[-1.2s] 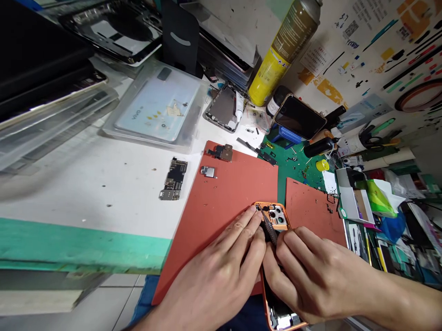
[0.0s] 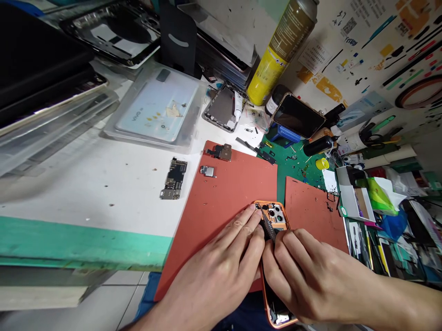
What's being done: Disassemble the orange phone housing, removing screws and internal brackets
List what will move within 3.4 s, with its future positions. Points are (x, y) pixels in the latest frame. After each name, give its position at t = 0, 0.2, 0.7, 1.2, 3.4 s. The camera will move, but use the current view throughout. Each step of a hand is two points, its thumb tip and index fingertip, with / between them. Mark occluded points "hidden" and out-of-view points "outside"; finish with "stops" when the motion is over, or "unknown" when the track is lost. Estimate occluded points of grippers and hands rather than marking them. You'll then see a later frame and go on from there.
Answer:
dark metal tweezers: (269, 228) (269, 227) (269, 227) (269, 226) (372, 259)
right hand: (270, 269)/(263, 251) (272, 267)/(263, 248) (271, 271)/(264, 252) (274, 269)/(268, 253) (371, 253)/(361, 249)

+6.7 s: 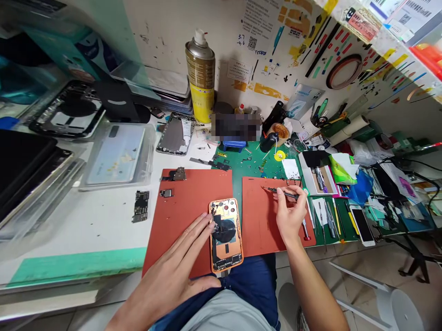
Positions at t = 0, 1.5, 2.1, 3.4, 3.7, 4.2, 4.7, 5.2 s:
black precision screwdriver: (283, 193) (251, 223) (251, 225) (251, 225) (250, 224) (258, 218) (234, 203) (227, 199)
left hand: (218, 280)/(212, 225) (217, 233)/(217, 235) (215, 232)/(217, 235) (216, 234)/(220, 234) (217, 235)/(220, 234) (221, 260)/(214, 239) (237, 283)/(228, 241) (234, 272)/(227, 239)
right hand: (280, 191)/(288, 189) (251, 221)/(260, 214) (249, 226)/(260, 218) (249, 226)/(259, 215) (249, 225)/(258, 214) (255, 216)/(269, 206) (232, 205)/(233, 189) (225, 201)/(222, 184)

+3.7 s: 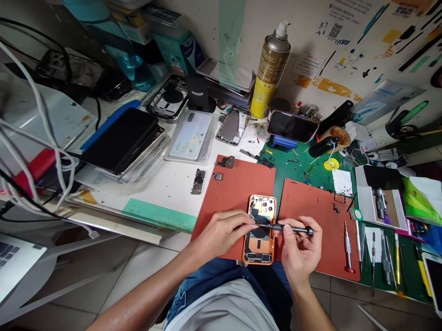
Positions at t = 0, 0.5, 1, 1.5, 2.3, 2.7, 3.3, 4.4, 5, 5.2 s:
black precision screwdriver: (289, 228) (300, 225) (280, 202) (275, 195) (272, 195) (282, 210) (278, 219) (280, 226) stops
left hand: (255, 227)/(257, 227) (256, 252)/(253, 230) (263, 280)/(262, 235) (261, 267)/(261, 234) (262, 267)/(260, 233) (242, 236)/(249, 224) (245, 230)/(249, 231) (244, 231)/(248, 233) (245, 232)/(247, 235) (248, 236)/(247, 233)
right hand: (287, 228)/(299, 220) (298, 222)/(314, 216) (277, 203)/(285, 187) (270, 197)/(274, 180) (268, 195)/(271, 180) (282, 201)/(296, 192) (279, 208)/(291, 202) (279, 227)/(292, 211) (277, 223)/(290, 210) (277, 222)/(290, 209)

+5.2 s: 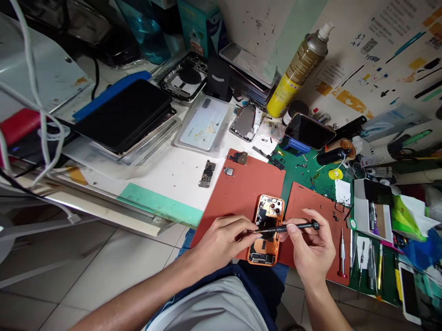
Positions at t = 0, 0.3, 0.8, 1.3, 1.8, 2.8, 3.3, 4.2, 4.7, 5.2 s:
black precision screwdriver: (290, 227) (311, 211) (299, 205) (293, 202) (291, 201) (289, 199) (287, 198) (287, 199) (283, 198) (283, 198)
left hand: (258, 236)/(257, 233) (268, 260)/(265, 225) (275, 252)/(266, 211) (276, 250)/(266, 208) stops
right hand: (289, 226)/(303, 214) (305, 211)/(323, 200) (290, 204)/(306, 186) (284, 202)/(295, 184) (282, 200)/(292, 183) (276, 191)/(279, 193) (275, 193)/(273, 193) stops

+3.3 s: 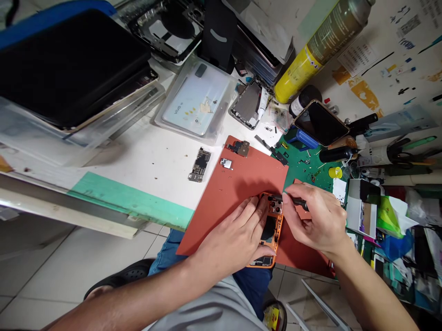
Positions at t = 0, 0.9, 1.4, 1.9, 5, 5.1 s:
black precision screwdriver: (294, 200) (293, 200) (290, 199) (290, 199) (405, 289) (405, 289)
right hand: (284, 195)/(284, 196) (281, 194)/(285, 197) (280, 193)/(284, 196) (281, 193)/(283, 195) (283, 249)/(272, 250) (283, 249)/(270, 250)

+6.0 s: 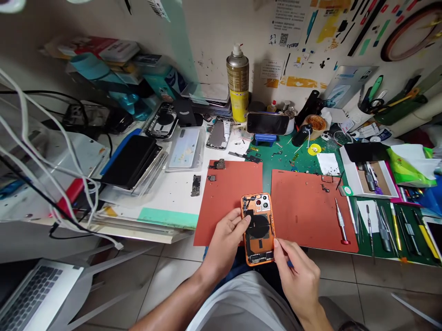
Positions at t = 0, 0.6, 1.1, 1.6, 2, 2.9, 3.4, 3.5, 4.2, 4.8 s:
orange phone housing: (258, 229) (265, 239) (265, 238) (264, 236) (265, 237) (262, 236) (262, 241) (263, 241) (266, 245) (262, 241)
small dark blue pry pick: (289, 263) hidden hidden hidden hidden hidden hidden hidden (265, 233) (280, 227)
left hand: (255, 215)/(257, 211) (261, 237)/(259, 242) (260, 240)/(258, 242) (258, 239)/(258, 240) (258, 238)/(257, 243) (260, 234)/(263, 222) (261, 232)/(262, 221) (261, 232)/(262, 219) (261, 232)/(267, 219) (256, 225)/(263, 217)
right hand: (281, 248)/(274, 243) (271, 241)/(264, 230) (270, 240)/(261, 232) (272, 238)/(261, 236) (270, 239)/(263, 230) (269, 239)/(260, 242) (267, 241)/(258, 239) (266, 241)/(257, 233) (272, 236)/(262, 239) (285, 229)/(282, 226)

